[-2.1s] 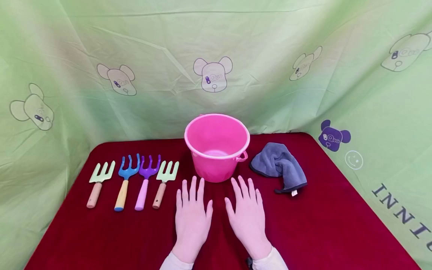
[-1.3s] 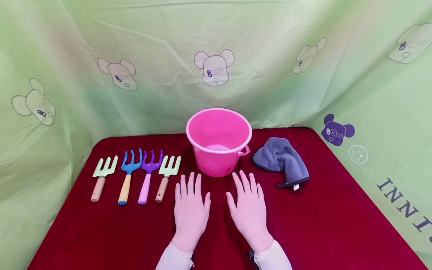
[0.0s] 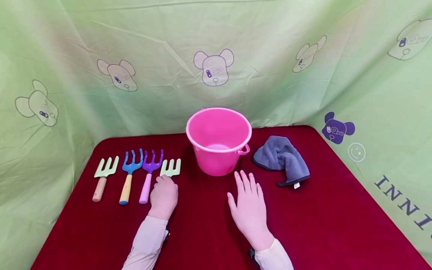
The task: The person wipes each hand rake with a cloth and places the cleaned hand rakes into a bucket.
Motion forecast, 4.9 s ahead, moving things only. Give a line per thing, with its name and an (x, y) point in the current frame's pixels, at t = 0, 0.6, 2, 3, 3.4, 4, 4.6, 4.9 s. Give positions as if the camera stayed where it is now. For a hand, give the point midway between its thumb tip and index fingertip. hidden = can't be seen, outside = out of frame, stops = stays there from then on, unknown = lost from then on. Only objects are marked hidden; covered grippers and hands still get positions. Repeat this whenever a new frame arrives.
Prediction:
light green hand rake with wooden handle: (169, 174) (170, 177) (165, 162) (198, 149) (212, 139) (221, 140) (225, 141) (226, 143)
gray-blue cloth: (281, 158) (280, 156) (280, 149) (255, 130) (220, 148) (217, 145) (222, 144) (228, 140)
left hand: (172, 185) (173, 184) (169, 176) (199, 164) (215, 172) (218, 170) (219, 166) (219, 163)

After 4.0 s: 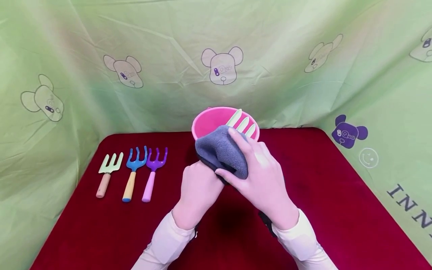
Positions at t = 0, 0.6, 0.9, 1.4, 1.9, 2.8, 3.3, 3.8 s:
light green hand rake with wooden handle: (229, 144) (233, 146) (234, 149) (234, 154) (235, 154) (233, 146) stops
gray-blue cloth: (224, 151) (230, 150) (236, 146) (252, 138) (263, 133) (237, 158) (233, 152) (225, 151)
right hand: (227, 153) (236, 150) (243, 144) (257, 136) (270, 130) (246, 157) (240, 149) (225, 154)

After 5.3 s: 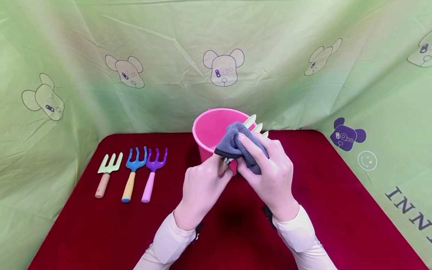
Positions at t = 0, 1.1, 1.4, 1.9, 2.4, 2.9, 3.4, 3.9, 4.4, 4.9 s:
gray-blue cloth: (242, 146) (256, 139) (253, 140) (261, 134) (271, 130) (267, 139) (238, 157) (227, 150) (228, 151) (230, 152)
left hand: (228, 168) (228, 168) (228, 167) (228, 167) (225, 167) (222, 162) (225, 162) (220, 172) (223, 170) (226, 171)
right hand: (247, 147) (260, 140) (254, 143) (264, 136) (277, 129) (276, 139) (250, 156) (235, 151) (234, 152) (239, 153)

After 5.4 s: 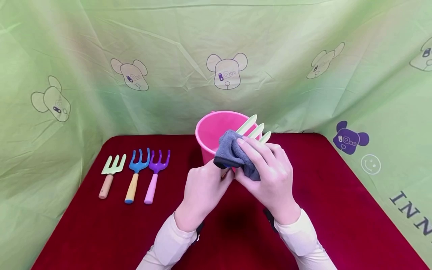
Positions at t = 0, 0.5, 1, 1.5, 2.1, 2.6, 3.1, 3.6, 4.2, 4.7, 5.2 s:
gray-blue cloth: (237, 153) (240, 152) (243, 152) (248, 149) (256, 145) (266, 140) (273, 137) (280, 134) (282, 138) (265, 152) (243, 156)
left hand: (230, 173) (231, 170) (231, 169) (231, 170) (230, 171) (229, 173) (234, 169) (229, 169) (228, 165) (228, 163) (232, 167)
right hand: (245, 153) (247, 151) (251, 151) (255, 149) (261, 145) (271, 139) (279, 136) (286, 133) (291, 138) (274, 153) (253, 161)

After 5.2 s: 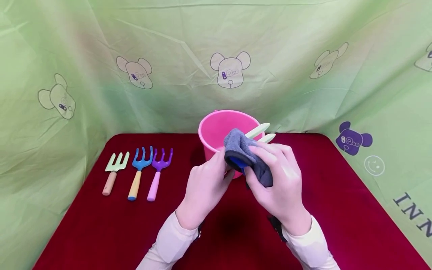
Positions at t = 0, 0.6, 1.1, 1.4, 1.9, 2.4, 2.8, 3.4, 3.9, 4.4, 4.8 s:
gray-blue cloth: (246, 154) (242, 150) (234, 148) (236, 148) (237, 147) (240, 147) (238, 147) (248, 143) (255, 140) (262, 134) (270, 130)
right hand: (256, 158) (251, 156) (238, 158) (242, 156) (244, 156) (247, 155) (245, 155) (255, 150) (260, 148) (269, 142) (275, 137)

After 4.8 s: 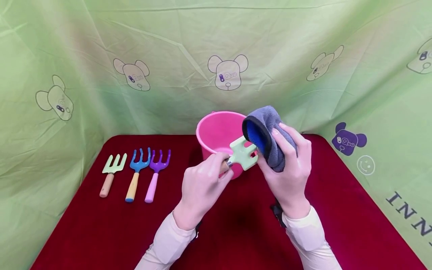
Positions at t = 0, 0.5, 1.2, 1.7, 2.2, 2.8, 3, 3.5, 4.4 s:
light green hand rake with wooden handle: (238, 157) (237, 156) (234, 152) (232, 149) (232, 150) (232, 150) (232, 150) stops
gray-blue cloth: (267, 135) (282, 134) (237, 157) (229, 154) (231, 156) (234, 155) (237, 153) (240, 152) (248, 152)
left hand: (230, 163) (230, 161) (227, 167) (222, 169) (224, 169) (226, 164) (225, 164) (230, 163) (223, 162)
right hand: (272, 141) (291, 140) (249, 165) (235, 164) (237, 162) (240, 161) (239, 160) (244, 158) (255, 157)

